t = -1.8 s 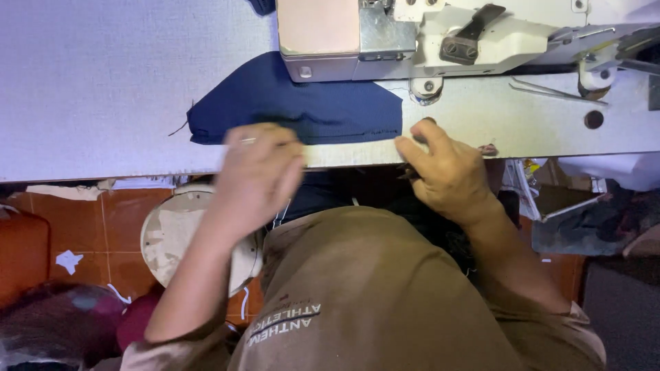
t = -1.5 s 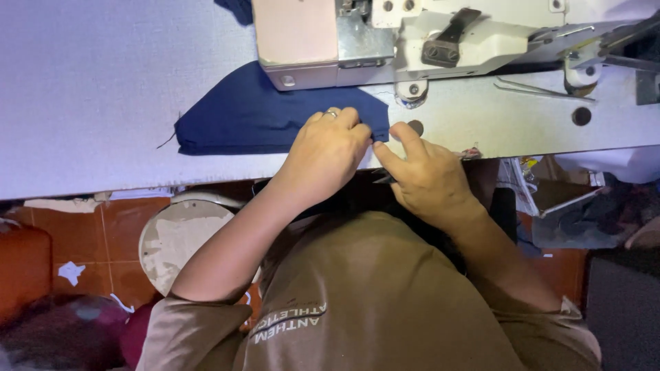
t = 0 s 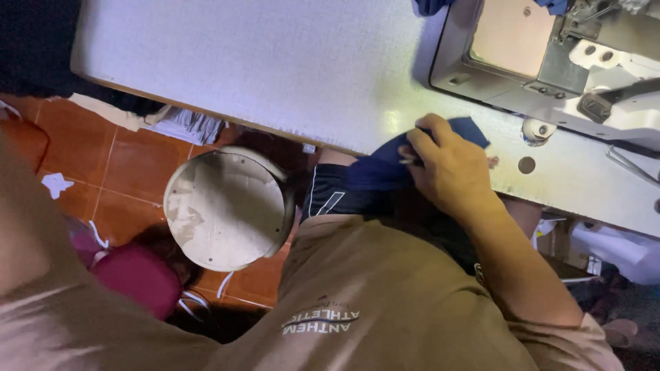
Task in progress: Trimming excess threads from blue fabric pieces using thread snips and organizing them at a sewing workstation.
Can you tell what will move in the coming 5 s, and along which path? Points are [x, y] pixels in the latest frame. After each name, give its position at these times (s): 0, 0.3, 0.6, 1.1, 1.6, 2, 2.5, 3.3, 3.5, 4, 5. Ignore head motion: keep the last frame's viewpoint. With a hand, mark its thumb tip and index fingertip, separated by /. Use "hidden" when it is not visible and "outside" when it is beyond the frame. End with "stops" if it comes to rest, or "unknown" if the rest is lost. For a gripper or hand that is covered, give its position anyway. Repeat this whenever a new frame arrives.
navy blue fabric piece: [407, 155] [435, 148] [449, 131] [461, 121] [463, 123] [469, 125] [468, 125] [467, 133] [476, 140] [512, 179] [538, 166]
thread snips: [415, 161] [480, 134] [504, 137] [419, 149] [422, 167] [427, 174] [428, 174] [373, 167] [399, 172] [553, 167] [577, 193]
long dark thread: hidden hidden hidden [328, 43] [339, 33] [353, 23] [291, 52] [246, 43] [246, 43] hidden hidden
right hand: [411, 153]/[415, 142] [481, 136]/[487, 134] [499, 133]/[508, 129] [421, 146]/[419, 130] [432, 161]/[422, 142] [432, 158]/[427, 146] [434, 154]/[428, 149] [371, 166]/[377, 140] [408, 175]/[394, 156] [514, 156]/[514, 144] [593, 131]/[568, 137]

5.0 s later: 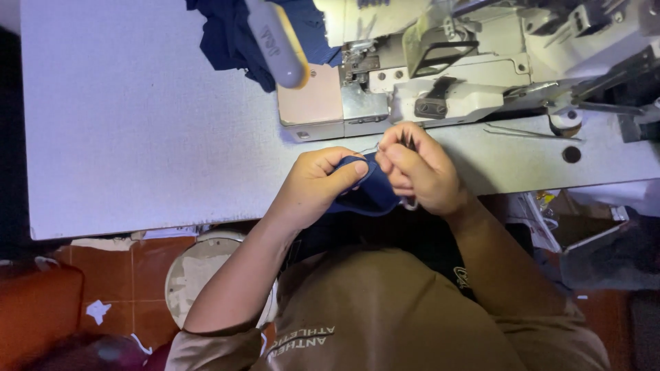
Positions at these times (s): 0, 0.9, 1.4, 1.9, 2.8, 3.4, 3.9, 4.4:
thread snips: [408, 199] [421, 223] [420, 224] [411, 224] [391, 187] [403, 173] [407, 161] [413, 155]
left hand: [365, 166]/[370, 170] [369, 186]/[379, 183] [368, 192]/[378, 189] [367, 191]/[376, 190] [354, 169]/[363, 171] [346, 164]/[352, 170] [332, 148]/[341, 159] [352, 165]/[356, 168]
right hand: [391, 145]/[382, 154] [387, 191]/[377, 195] [385, 195]/[380, 202] [384, 186]/[379, 197] [363, 185]/[364, 184] [375, 178]/[370, 174] [386, 168]/[378, 172] [391, 164]/[380, 161]

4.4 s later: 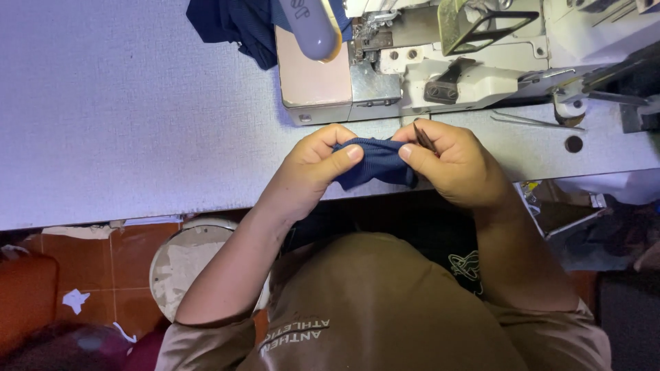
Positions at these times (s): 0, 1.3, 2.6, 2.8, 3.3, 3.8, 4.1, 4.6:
navy blue fabric piece: [375, 162] [366, 164] [360, 167] [358, 161] [354, 169] [365, 171] [374, 172] [379, 170]
thread snips: [425, 140] [412, 132] [412, 157] [427, 158] [431, 157] [435, 156] [445, 148] [437, 149]
left hand: [362, 150]/[364, 153] [361, 148]/[366, 148] [351, 137]/[352, 159] [349, 131]/[349, 156] [352, 134]/[350, 170] [359, 154]/[356, 171] [362, 166]/[366, 174] [384, 171]/[389, 177]
right hand: [401, 149]/[390, 145] [383, 138]/[376, 142] [384, 150]/[385, 167] [399, 152]/[399, 167] [369, 152]/[363, 150] [422, 156]/[414, 164] [420, 143]/[417, 152] [412, 139]/[409, 153]

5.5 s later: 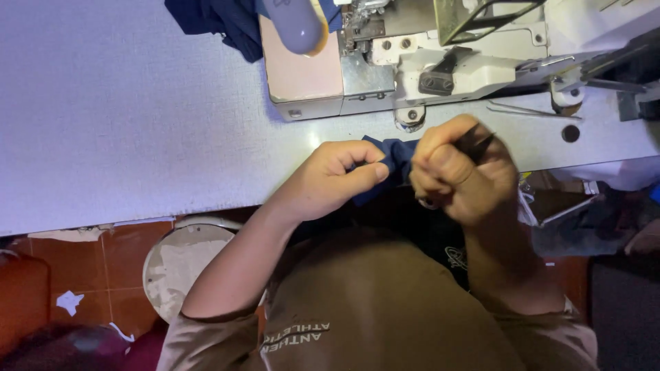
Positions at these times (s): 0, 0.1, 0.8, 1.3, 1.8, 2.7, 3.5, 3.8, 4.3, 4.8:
navy blue fabric piece: [390, 165] [382, 159] [372, 169] [314, 150] [332, 199] [352, 147] [359, 150] [359, 146] [365, 159] [358, 166]
thread snips: [464, 155] [430, 185] [429, 213] [416, 198] [398, 178] [416, 126] [431, 126] [430, 120] [425, 127] [412, 130]
left hand: [387, 170]/[382, 183] [380, 172]/[379, 181] [340, 161]/[338, 174] [279, 150]/[302, 147] [324, 191]/[346, 192] [285, 111]/[281, 127] [287, 105]/[291, 139] [299, 102]/[306, 135] [342, 133]/[338, 129] [353, 150]/[365, 140]
right hand: [425, 161]/[423, 163] [430, 172]/[421, 177] [438, 179]/[435, 189] [516, 250]/[520, 263] [369, 220]/[334, 160] [384, 137]/[378, 138] [396, 123]/[391, 128] [393, 118]/[386, 131] [388, 130]/[380, 133] [377, 135]/[371, 128]

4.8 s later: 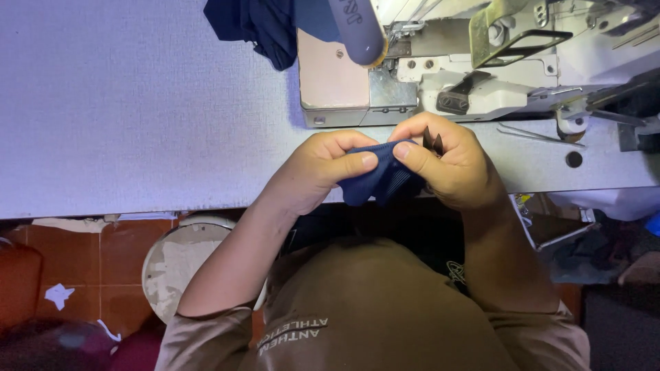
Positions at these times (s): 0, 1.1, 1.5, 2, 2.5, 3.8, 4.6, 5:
navy blue fabric piece: [379, 175] [369, 173] [371, 182] [379, 163] [367, 157] [377, 160] [376, 162] [373, 166]
thread snips: [432, 145] [472, 171] [426, 163] [442, 142] [405, 156] [419, 144] [422, 169] [434, 153]
left hand: [377, 160]/[387, 152] [360, 142]/[362, 166] [379, 157]/[364, 177] [346, 142]/[356, 149] [356, 131]/[369, 133] [362, 139]/[373, 147] [351, 141]/[355, 155] [350, 142]/[358, 159]
right hand: [399, 148]/[393, 141] [443, 169]/[440, 173] [393, 170]/[385, 138] [410, 141]/[404, 137] [399, 163]/[395, 120] [412, 146]/[395, 144] [405, 171]/[402, 180] [404, 160]/[399, 152]

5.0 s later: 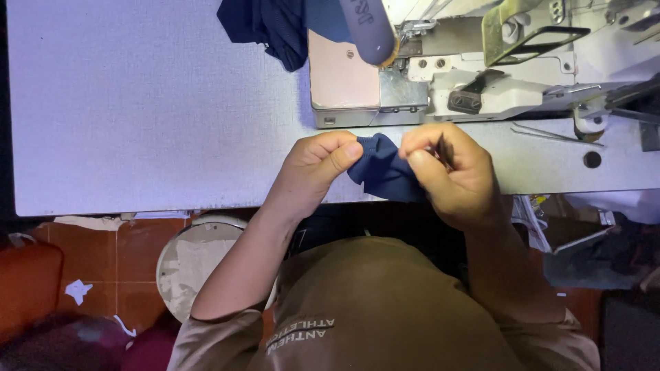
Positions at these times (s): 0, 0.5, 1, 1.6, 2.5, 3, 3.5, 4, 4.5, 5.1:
thread snips: [443, 155] [421, 141] [408, 152] [432, 135] [405, 153] [405, 154] [403, 157] [439, 146] [409, 165] hidden
left hand: [359, 143]/[367, 160] [364, 157]/[375, 159] [374, 155]/[373, 173] [385, 158]/[386, 162] [378, 139]/[388, 152] [379, 144]/[386, 155] [378, 145]/[387, 158] [368, 148]/[373, 166] [376, 151]/[378, 170] [372, 148]/[369, 173]
right hand: [413, 162]/[407, 154] [392, 152]/[386, 150] [387, 160]/[388, 165] [402, 137]/[396, 144] [403, 162]/[391, 183] [403, 162]/[391, 183] [401, 165]/[390, 188] [430, 144]/[412, 146] [391, 155]/[385, 157] [396, 166]/[393, 174]

